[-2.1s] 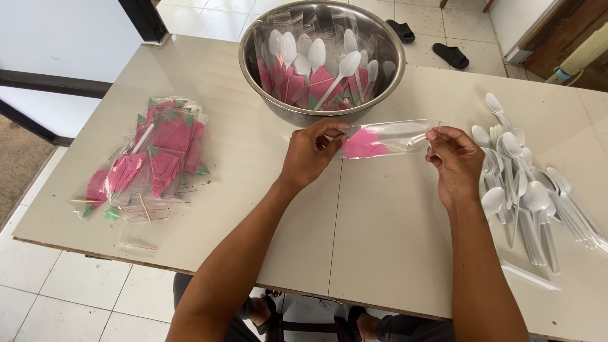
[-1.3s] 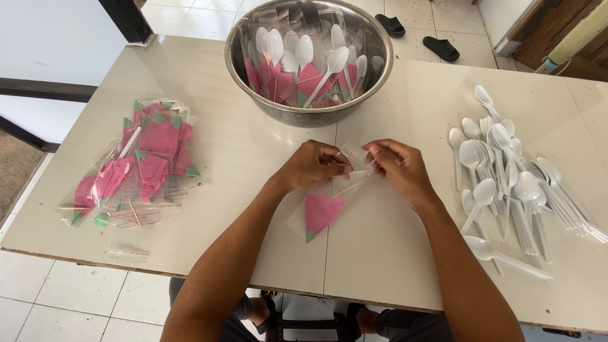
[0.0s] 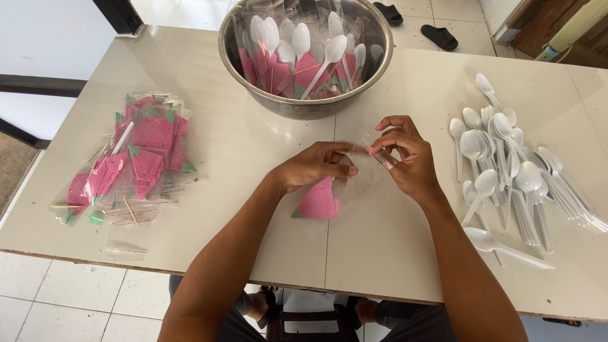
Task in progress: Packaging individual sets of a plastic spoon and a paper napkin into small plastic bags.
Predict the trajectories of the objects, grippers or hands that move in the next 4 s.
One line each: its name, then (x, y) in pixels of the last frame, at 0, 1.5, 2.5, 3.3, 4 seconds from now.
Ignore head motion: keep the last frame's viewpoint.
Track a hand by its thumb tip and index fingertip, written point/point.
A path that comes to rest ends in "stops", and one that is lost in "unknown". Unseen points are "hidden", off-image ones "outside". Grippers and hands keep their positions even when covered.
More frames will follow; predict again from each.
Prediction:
clear plastic bag with pink napkin: (337, 185) (369, 127) (364, 132) (359, 124) (361, 126)
left hand: (352, 174)/(364, 151) (333, 135)/(337, 122) (343, 128)/(346, 107) (334, 122)/(334, 107) (336, 124)/(337, 106)
right hand: (368, 150)/(371, 152) (401, 129)/(395, 123) (381, 150)/(373, 140) (462, 108)/(428, 124) (473, 155)/(477, 147)

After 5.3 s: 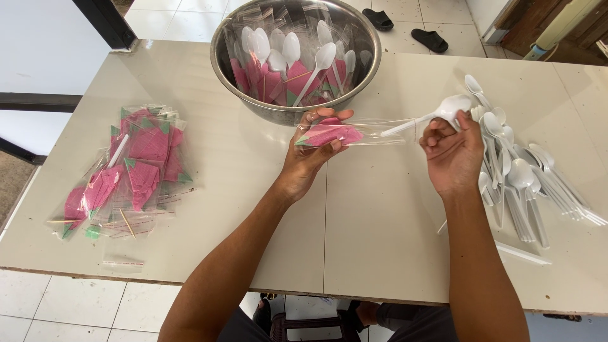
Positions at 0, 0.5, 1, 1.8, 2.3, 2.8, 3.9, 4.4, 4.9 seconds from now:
clear plastic bag with pink napkin: (353, 133) (355, 127) (355, 131) (350, 140) (370, 147) (373, 137) (247, 64) stops
white plastic spoon: (429, 118) (384, 122) (360, 133) (347, 141) (379, 137) (371, 139) (246, 61) stops
clear plastic bag with pink napkin: (140, 190) (140, 190) (140, 190) (140, 190) (140, 190) (140, 190) hidden hidden (126, 194)
left hand: (339, 140)/(330, 111) (335, 140)/(325, 105) (334, 141)/(326, 107) (349, 145)/(356, 141) (330, 145)/(351, 115) (350, 166)/(356, 157) (166, 126)/(150, 118) (151, 185)/(123, 197) (148, 200)/(127, 187)
right hand: (462, 113)/(462, 120) (416, 122)/(415, 137) (404, 130)/(402, 130) (415, 122)/(405, 126) (387, 138)/(415, 101) (396, 124)/(396, 113) (371, 156)/(371, 137) (367, 159)/(367, 143) (367, 161)/(365, 145)

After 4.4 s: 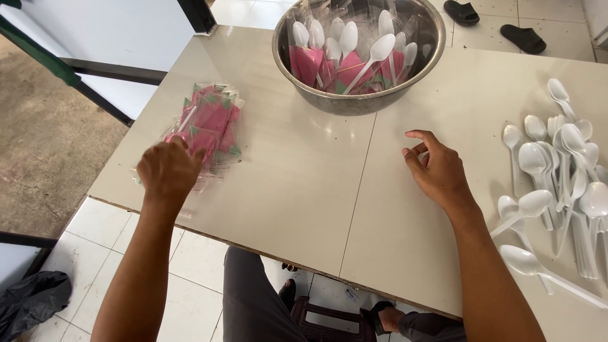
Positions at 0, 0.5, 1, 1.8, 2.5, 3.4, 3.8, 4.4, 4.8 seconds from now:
clear plastic bag with pink napkin: hidden (186, 151) (207, 139) (357, 166) (385, 139) (364, 148) (365, 145) (365, 156) (359, 164)
left hand: (207, 149)/(185, 155) (203, 161)/(189, 147) (200, 152)/(194, 143) (347, 173)/(364, 166) (385, 122)/(386, 116) (370, 131)/(376, 99) (369, 130)/(373, 98) (374, 135)/(384, 137) (379, 148)/(384, 148)
right hand: (406, 153)/(410, 137) (405, 155)/(407, 139) (407, 155)/(406, 142) (376, 175)/(371, 146) (391, 159)/(388, 149) (395, 165)/(388, 154) (400, 165)/(395, 160) (406, 138)/(394, 137) (425, 130)/(429, 128)

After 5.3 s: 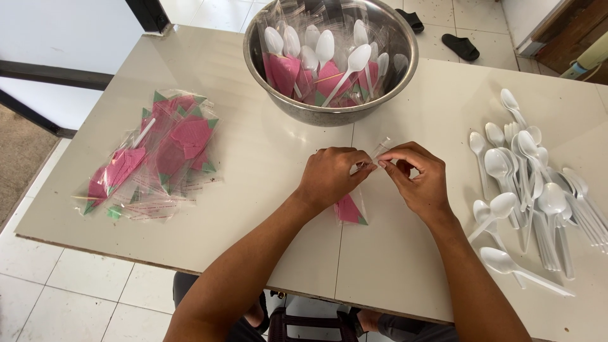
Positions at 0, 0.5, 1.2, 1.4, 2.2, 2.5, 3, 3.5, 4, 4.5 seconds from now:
clear plastic bag with pink napkin: (358, 185) (382, 147) (389, 139) (390, 138) (374, 137) (371, 136) (372, 133) (373, 135) stops
white plastic spoon: (491, 218) (491, 218) (491, 218) (491, 218) (491, 218) (491, 218) (491, 218) (491, 218) (491, 218) (478, 225)
left hand: (364, 167)/(369, 163) (354, 151)/(361, 142) (354, 141)/(356, 134) (350, 136)/(349, 130) (354, 126)/(358, 116) (348, 123)/(352, 117) (345, 118)/(348, 122) (346, 121)/(353, 121) stops
right hand: (381, 160)/(380, 157) (411, 148)/(414, 138) (414, 149)/(409, 141) (416, 147)/(408, 141) (394, 163)/(387, 151) (406, 152)/(402, 143) (463, 150)/(467, 147) (492, 203)/(509, 196) (482, 211)/(512, 207) (472, 211)/(494, 206)

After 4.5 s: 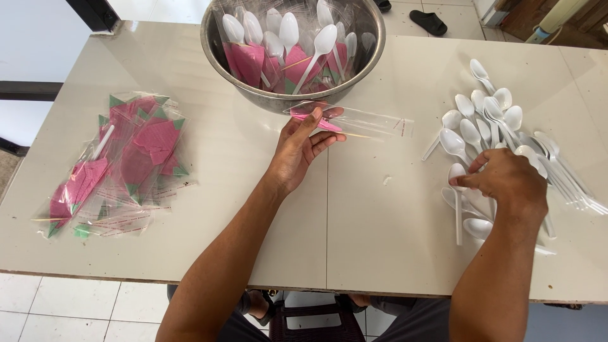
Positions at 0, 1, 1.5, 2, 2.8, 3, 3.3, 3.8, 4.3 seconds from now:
clear plastic bag with pink napkin: (349, 122) (353, 126) (359, 125) (358, 126) (359, 121) (363, 125) (365, 134) (373, 146) (310, 82)
white plastic spoon: (459, 199) (462, 118) (381, 126) (365, 135) (351, 127) (355, 126) (359, 134) (367, 146) (311, 89)
left hand: (318, 110)/(329, 108) (328, 125)/(330, 101) (337, 136)/(336, 97) (335, 129)/(331, 101) (333, 132)/(331, 93) (322, 124)/(344, 102) (343, 141)/(348, 129) (343, 159)/(348, 151) (337, 124)/(332, 107)
right hand: (452, 186)/(473, 178) (486, 115)/(489, 118) (418, 118)/(423, 116) (430, 106)/(405, 109) (402, 133)/(387, 119) (402, 132)/(397, 121) (402, 136)/(402, 126) (418, 127)/(408, 122) (405, 125)/(387, 128)

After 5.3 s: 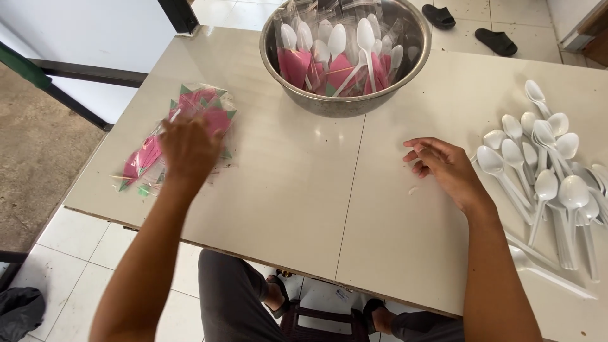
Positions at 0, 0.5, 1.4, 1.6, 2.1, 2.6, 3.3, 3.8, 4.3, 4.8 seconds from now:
clear plastic bag with pink napkin: hidden hidden hidden hidden hidden hidden hidden (197, 147) (220, 154) (306, 138)
left hand: (220, 131)/(205, 126) (195, 157)/(180, 139) (180, 139)/(183, 141) (179, 145)/(171, 129) (169, 137)/(168, 133) (166, 115)/(180, 106) (143, 103)/(152, 107) (203, 169)/(197, 154) (191, 149)/(199, 147) (309, 151)/(318, 148)
right hand: (417, 148)/(407, 145) (415, 150)/(406, 147) (415, 151)/(406, 148) (415, 150)/(407, 148) (416, 151)/(404, 149) (416, 152)/(406, 148) (415, 152)/(403, 150) (413, 154)/(402, 152) (413, 155)/(402, 151) (397, 161)/(387, 150)

